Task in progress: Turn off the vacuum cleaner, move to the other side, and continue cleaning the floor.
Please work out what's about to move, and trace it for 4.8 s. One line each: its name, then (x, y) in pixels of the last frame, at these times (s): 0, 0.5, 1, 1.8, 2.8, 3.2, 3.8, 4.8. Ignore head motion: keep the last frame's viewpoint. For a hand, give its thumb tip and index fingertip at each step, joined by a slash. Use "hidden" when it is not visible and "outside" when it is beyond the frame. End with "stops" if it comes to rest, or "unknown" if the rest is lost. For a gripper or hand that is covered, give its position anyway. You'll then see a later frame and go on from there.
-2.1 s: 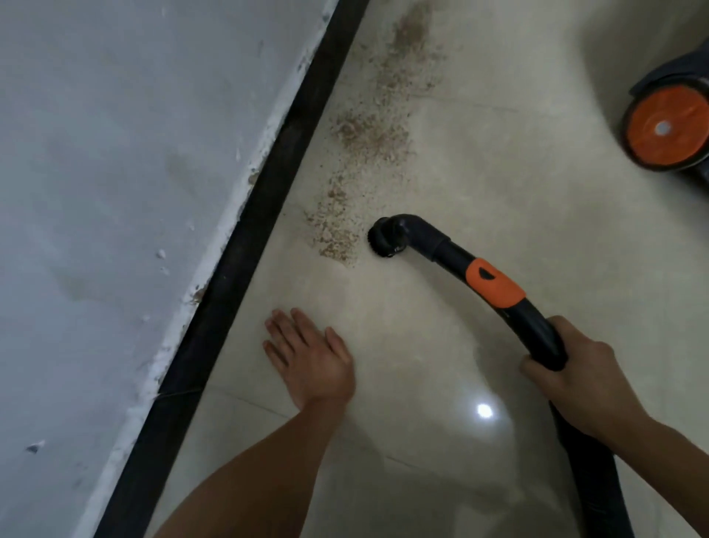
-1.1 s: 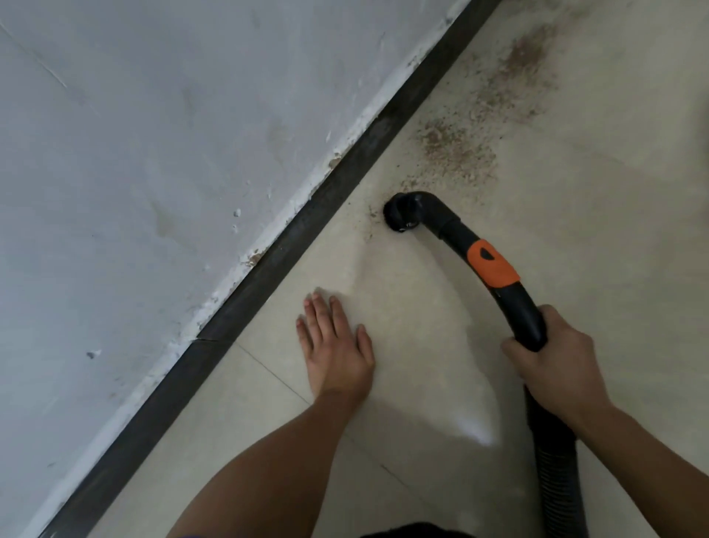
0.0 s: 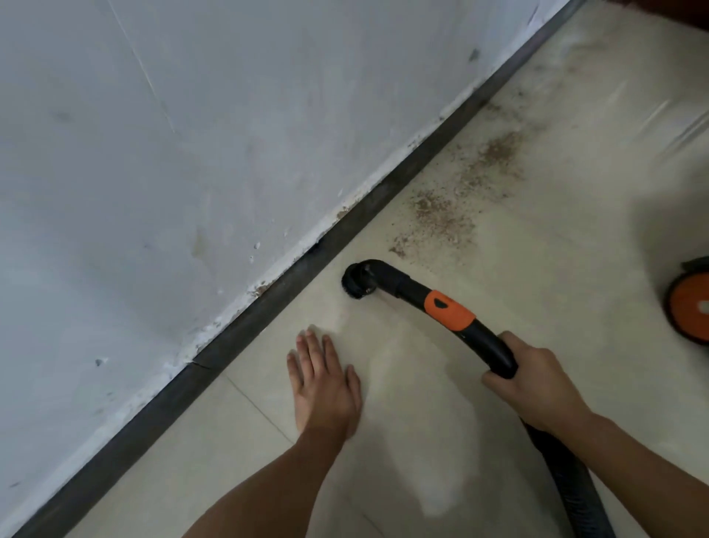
black vacuum hose wand with orange collar: (449, 311) (631, 374) (535, 311) (491, 260) (608, 319) (550, 286) (528, 266) (485, 206)
left hand: (349, 364)/(322, 335) (372, 325)/(352, 296) (375, 321)/(350, 293) (377, 319)/(350, 292) (395, 291)/(371, 267) (399, 286)/(371, 261) stops
right hand: (487, 378)/(501, 368) (638, 466)/(658, 463) (544, 386)/(558, 381) (508, 322)/(519, 317) (618, 397)/(639, 395) (562, 354)/(577, 350) (541, 331)/(555, 325) (488, 261)/(500, 255)

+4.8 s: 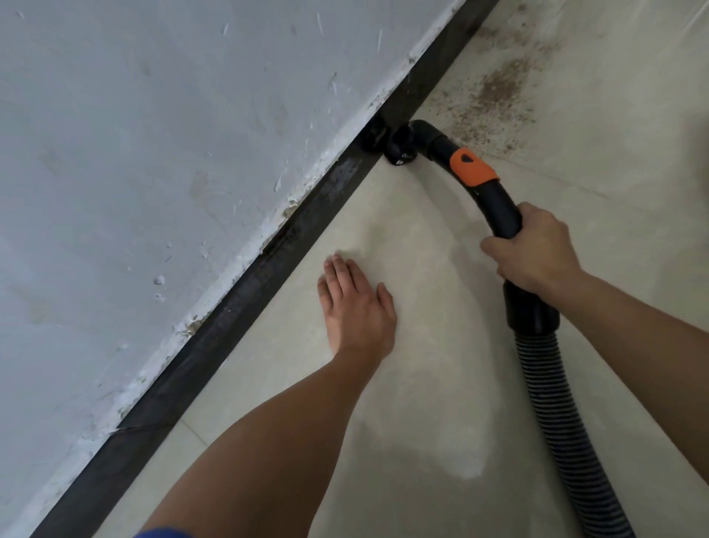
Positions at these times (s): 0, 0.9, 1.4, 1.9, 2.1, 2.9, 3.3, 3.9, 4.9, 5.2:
black vacuum hose wand with orange collar: (473, 167) (610, 208) (564, 161) (510, 127) (520, 160) (666, 203) (650, 188) (644, 165) (533, 92) (591, 101)
left hand: (377, 286)/(344, 260) (407, 215)/(374, 198) (409, 215)/(375, 202) (409, 215)/(376, 201) (409, 213)/(374, 201) (408, 216)/(375, 200) (419, 215)/(392, 192) (435, 177)/(404, 161) stops
right hand: (485, 240)/(501, 229) (624, 295)/(645, 290) (582, 235)/(600, 223) (533, 193)/(551, 180) (556, 221)/(574, 206) (685, 286)/outside (660, 271)/(684, 262) (660, 240)/(685, 226) (546, 157)/(559, 146) (612, 171)/(630, 151)

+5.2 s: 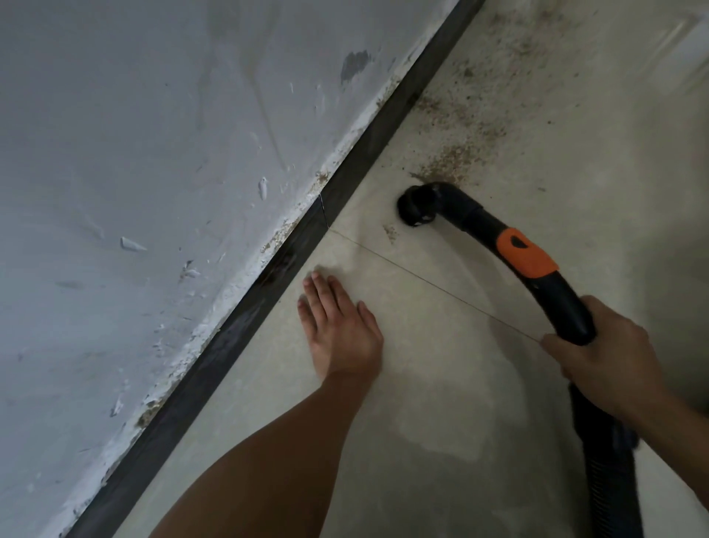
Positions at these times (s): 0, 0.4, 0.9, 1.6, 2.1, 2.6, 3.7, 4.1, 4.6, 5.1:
black vacuum hose wand with orange collar: (526, 254) (466, 248) (624, 347) (533, 226) (485, 202) (579, 300) (633, 317) (648, 290) (646, 261) (599, 385)
right hand: (545, 344)/(563, 334) (480, 331)/(499, 322) (609, 441)/(636, 447) (529, 305)/(548, 302) (499, 280)/(514, 271) (569, 384)/(596, 390) (605, 390)/(633, 397) (616, 361)/(650, 374) (620, 335)/(647, 340) (598, 482)/(629, 470)

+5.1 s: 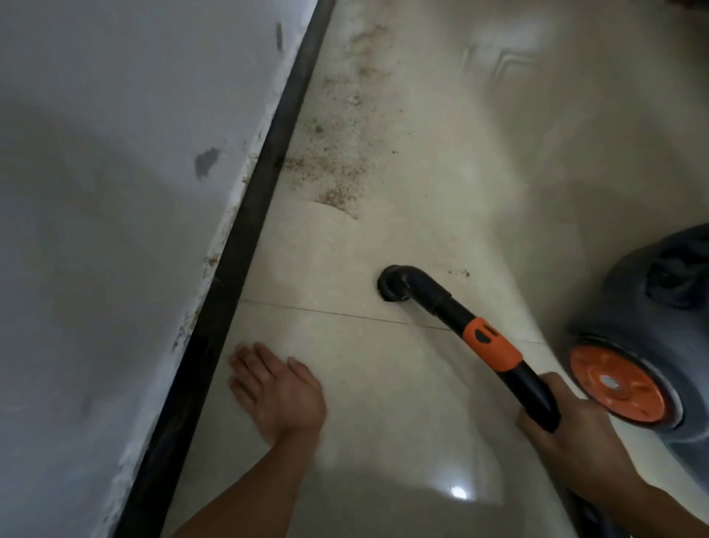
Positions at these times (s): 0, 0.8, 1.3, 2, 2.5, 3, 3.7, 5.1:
black vacuum hose wand with orange collar: (492, 345) (533, 377) (513, 251) (452, 204) (435, 217) (410, 208) (360, 200) (442, 185)
left hand: (290, 366)/(260, 356) (295, 377)/(263, 348) (320, 314)/(289, 295) (320, 307)/(287, 290) (321, 311)/(289, 294) (320, 310)/(290, 292) (314, 312)/(289, 282) (325, 267)/(297, 254)
right hand: (520, 422)/(530, 402) (545, 463)/(565, 458) (513, 315)/(529, 307) (473, 265)/(482, 255) (467, 276)/(475, 264) (434, 262)/(442, 251) (387, 249)/(397, 238) (445, 239)/(459, 232)

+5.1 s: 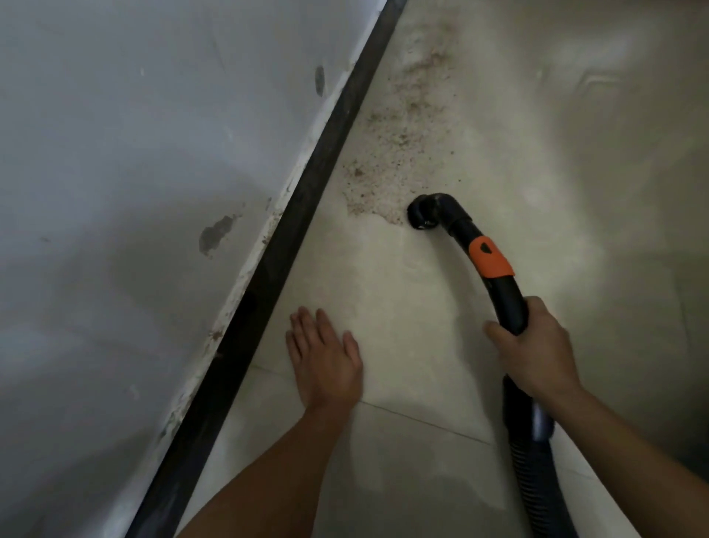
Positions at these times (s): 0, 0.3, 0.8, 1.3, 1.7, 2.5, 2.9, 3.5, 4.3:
black vacuum hose wand with orange collar: (490, 257) (439, 227) (428, 237) (407, 236) (555, 237) (474, 193) (425, 182) (401, 176) (384, 218)
right hand: (488, 324)/(507, 318) (446, 289)/(461, 280) (443, 301)/(454, 285) (429, 296)/(440, 282) (546, 308)/(565, 303) (483, 254)/(495, 243) (444, 236)/(453, 223) (425, 230)/(429, 217) (407, 275)/(419, 258)

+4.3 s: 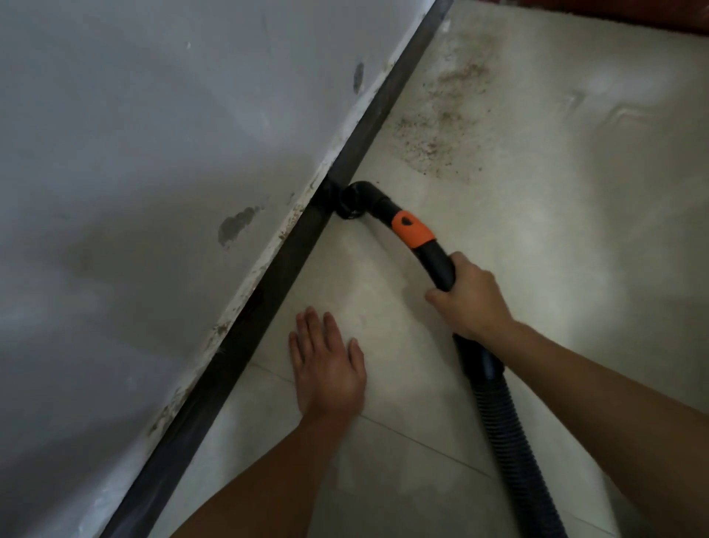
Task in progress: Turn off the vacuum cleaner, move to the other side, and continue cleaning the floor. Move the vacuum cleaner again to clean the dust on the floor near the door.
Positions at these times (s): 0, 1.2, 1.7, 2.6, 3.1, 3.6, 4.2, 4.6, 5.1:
black vacuum hose wand with orange collar: (412, 230) (500, 194) (451, 152) (430, 226) (516, 279) hidden hidden hidden hidden
left hand: (351, 344)/(323, 320) (352, 344)/(325, 320) (353, 344)/(326, 320) (352, 343)/(326, 321) (374, 416)/(365, 441) unknown
right hand: (429, 292)/(444, 277) (509, 251)/(521, 242) (451, 206)/(465, 193) (455, 288)/(467, 273) (572, 384)/(600, 357) unknown

